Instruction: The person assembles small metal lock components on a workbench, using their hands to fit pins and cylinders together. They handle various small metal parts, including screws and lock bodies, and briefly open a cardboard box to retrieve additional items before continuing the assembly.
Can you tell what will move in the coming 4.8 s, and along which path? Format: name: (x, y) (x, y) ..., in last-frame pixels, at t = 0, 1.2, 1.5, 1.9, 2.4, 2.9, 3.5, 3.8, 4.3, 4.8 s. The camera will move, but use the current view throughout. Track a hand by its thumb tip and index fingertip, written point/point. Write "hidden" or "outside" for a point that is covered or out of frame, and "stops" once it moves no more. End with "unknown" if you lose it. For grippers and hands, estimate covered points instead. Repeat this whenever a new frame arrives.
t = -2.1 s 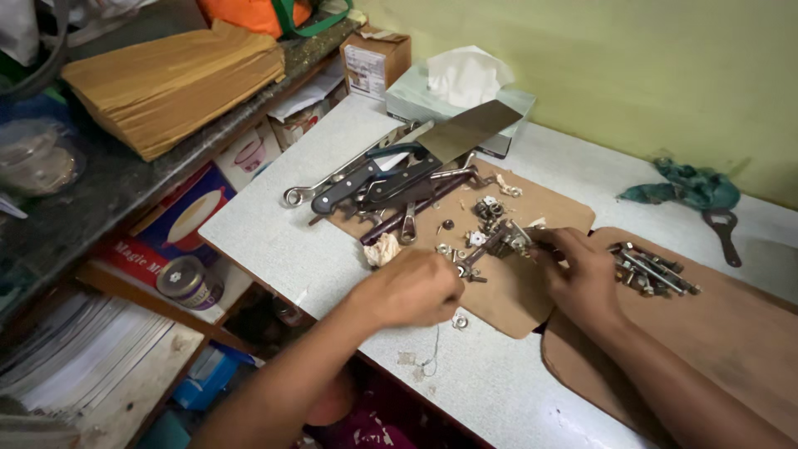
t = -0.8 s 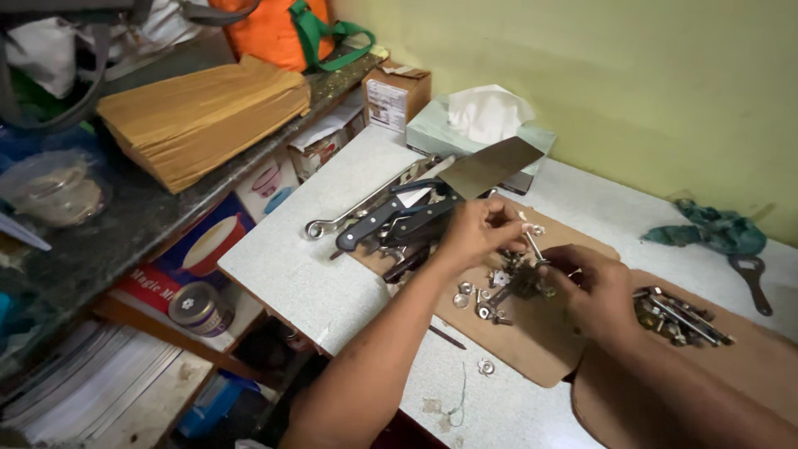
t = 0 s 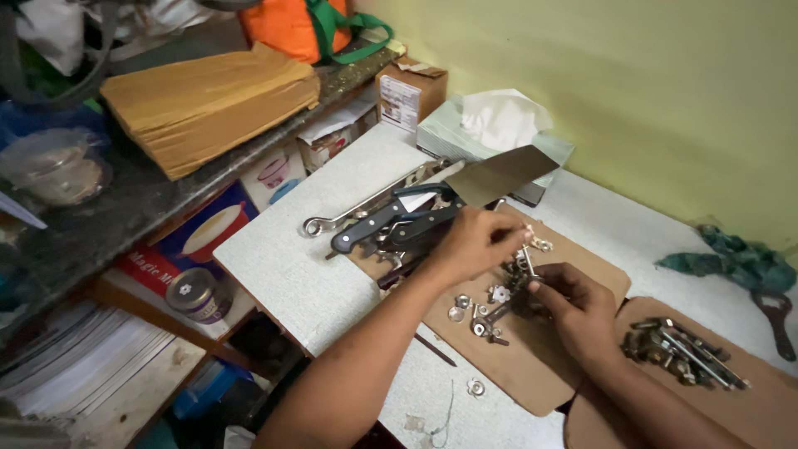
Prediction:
long silver bolt: (529, 262) (537, 270) (542, 265) (562, 256) (561, 256) (558, 260) (546, 267) stops
small silver nut: hidden hidden hidden hidden hidden hidden (521, 244) (527, 253) (532, 253) (537, 261)
left hand: (528, 237)/(521, 236) (541, 265)/(539, 262) (544, 263)/(551, 261) (488, 312)/(491, 302) (480, 308)/(483, 301) (485, 305)/(489, 299) (519, 243)/(526, 235) (525, 248)/(532, 244) (529, 256)/(538, 246) (534, 257)/(534, 252)
right hand: (535, 286)/(533, 277) (555, 286)/(548, 267) (554, 284)/(548, 274) (567, 273)/(562, 270) (565, 273)/(562, 271) (562, 276)/(561, 276) (556, 287)/(555, 286) (549, 287)/(551, 285) (550, 285)/(552, 283) (549, 284)/(550, 277)

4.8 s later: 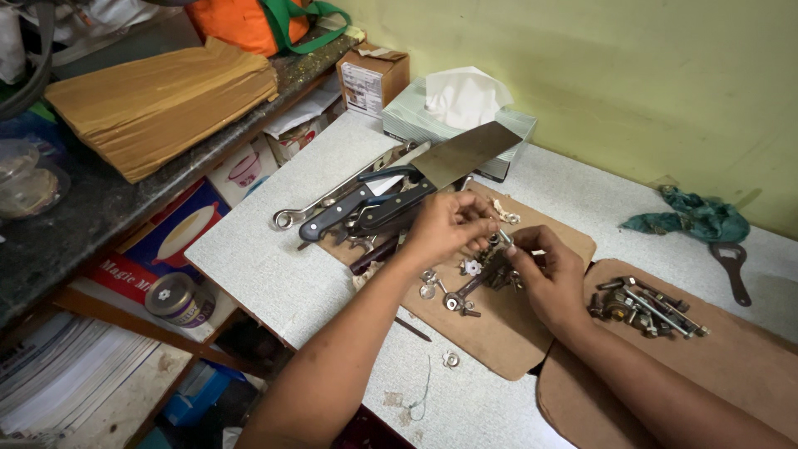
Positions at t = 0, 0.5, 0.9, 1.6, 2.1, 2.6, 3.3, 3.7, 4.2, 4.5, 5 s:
long silver bolt: (504, 237) (506, 236) (503, 235) (525, 222) (525, 222) (524, 222) (496, 241) (501, 238) (523, 225) stops
left hand: (495, 225)/(494, 220) (495, 219)/(493, 213) (491, 216)/(493, 210) (468, 256)/(478, 254) (460, 255)/(464, 248) (463, 249)/(465, 244) (477, 222)/(491, 220) (471, 235)/(473, 228) (464, 229)/(471, 223) (469, 243)/(465, 236) (456, 244)/(462, 242)
right hand: (511, 249)/(512, 242) (511, 251)/(509, 249) (527, 240)/(519, 227) (529, 238)/(529, 240) (527, 238)/(527, 239) (526, 238)/(525, 239) (510, 255)/(515, 254) (512, 251)/(515, 252) (530, 236)/(528, 241) (531, 236)/(528, 240) (526, 237)/(523, 237)

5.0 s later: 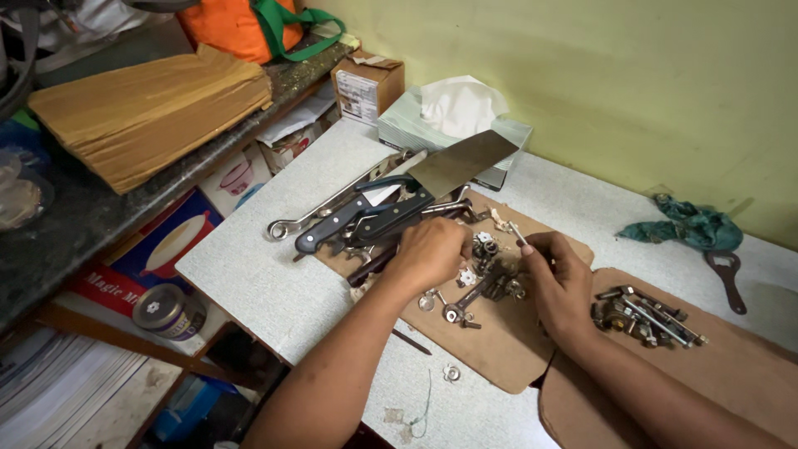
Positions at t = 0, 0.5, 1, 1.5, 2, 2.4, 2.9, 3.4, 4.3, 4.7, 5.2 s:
long silver bolt: (520, 237) (502, 251) (525, 237) (526, 236) (539, 232) (548, 227) stops
left hand: (457, 256)/(463, 254) (461, 240)/(471, 234) (454, 240)/(470, 238) (458, 250)/(488, 250) (463, 261)/(490, 263) (453, 224)/(474, 206) (468, 227)/(477, 211) (476, 244)/(507, 238) (491, 241)/(510, 231) (492, 242)/(500, 224) (487, 244)/(501, 216)
right hand: (527, 249)/(524, 249) (516, 260)/(519, 260) (539, 253)/(532, 249) (535, 249)/(532, 245) (543, 243)/(541, 241) (551, 238)/(550, 239) stops

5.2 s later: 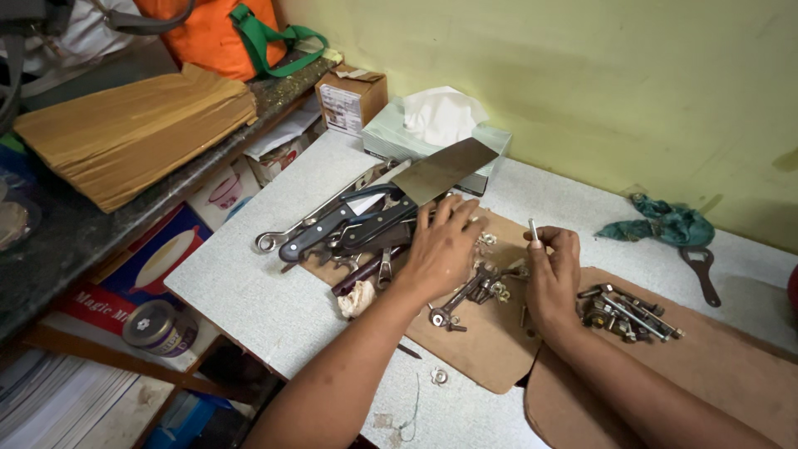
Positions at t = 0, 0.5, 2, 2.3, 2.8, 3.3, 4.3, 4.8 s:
long silver bolt: (534, 232) (507, 241) (560, 209) (552, 211) (546, 214) (524, 227) (499, 248) (500, 247)
small dark spanner: (459, 296) (459, 296) (459, 296) (459, 296) (459, 296) (476, 278) stops
left hand: (472, 249)/(485, 221) (493, 262)/(503, 240) (466, 308)/(470, 292) (458, 283)/(461, 274) (451, 277)/(462, 272) (445, 332)/(462, 334) (410, 261)/(414, 255) (416, 257)/(429, 255)
right hand: (535, 241)/(536, 241) (509, 257)/(513, 249) (562, 218)/(554, 220) (558, 221)/(549, 221) (554, 223)/(545, 225) (537, 234)/(534, 231) (513, 261)/(517, 246) (511, 260)/(512, 243)

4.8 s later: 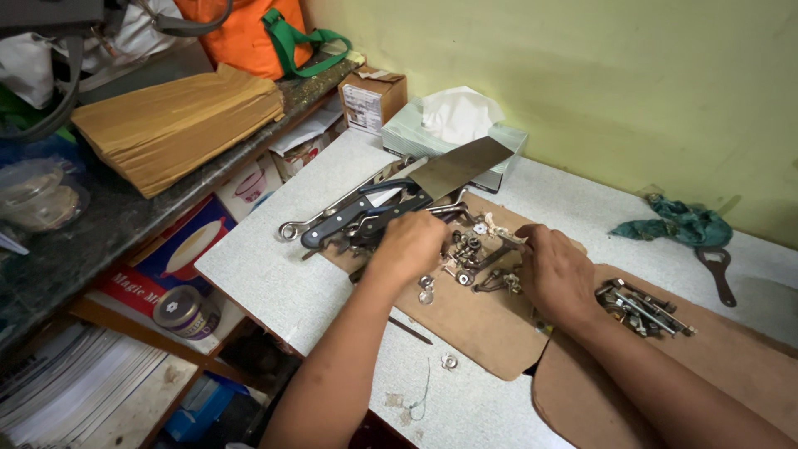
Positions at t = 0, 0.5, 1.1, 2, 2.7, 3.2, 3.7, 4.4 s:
long silver bolt: (512, 238) (500, 247) (507, 244) (530, 217) (524, 222) (519, 225) (527, 226) (506, 243)
left hand: (429, 246)/(442, 244) (479, 244)/(479, 236) (506, 249)/(509, 238) (473, 267)/(477, 257) (508, 239)/(509, 234) (503, 234)/(506, 227) (504, 247)/(509, 237) (460, 248)/(459, 242)
right hand: (523, 251)/(525, 235) (516, 255)/(521, 243) (520, 252)/(529, 233) (536, 240)/(525, 235) (520, 243)/(512, 241) (517, 245)/(516, 244) (519, 253)/(521, 246) (501, 275)/(501, 261)

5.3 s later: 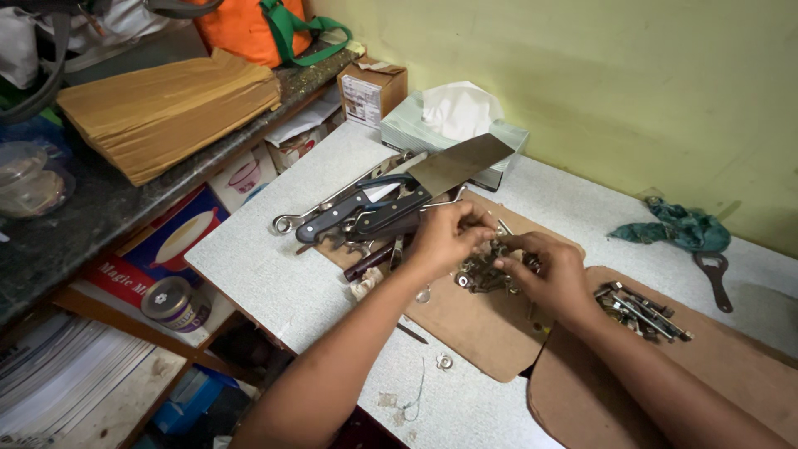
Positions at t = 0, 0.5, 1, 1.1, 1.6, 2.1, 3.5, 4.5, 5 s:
long silver bolt: (506, 229) (512, 226) (509, 225) (507, 226) (521, 220) (535, 215) hidden (519, 220) (535, 214)
short metal screw: hidden (501, 249) (491, 239) (490, 237) (506, 238) (513, 234) (514, 242) (512, 248) (522, 249)
left hand: (487, 234)/(491, 230) (484, 236)/(493, 227) (484, 229)/(482, 234) (484, 230)/(480, 236) (488, 238)/(497, 228) (456, 221)/(460, 216) (493, 252)/(502, 241) (504, 246)/(512, 243) (509, 256)/(512, 251)
right hand: (500, 266)/(504, 244) (503, 263)/(508, 239) (505, 268)/(502, 236) (513, 268)/(502, 235) (526, 239)/(506, 251) (535, 247)/(530, 229) (533, 267)/(527, 255) (521, 252)/(529, 246) (526, 256)/(538, 240)

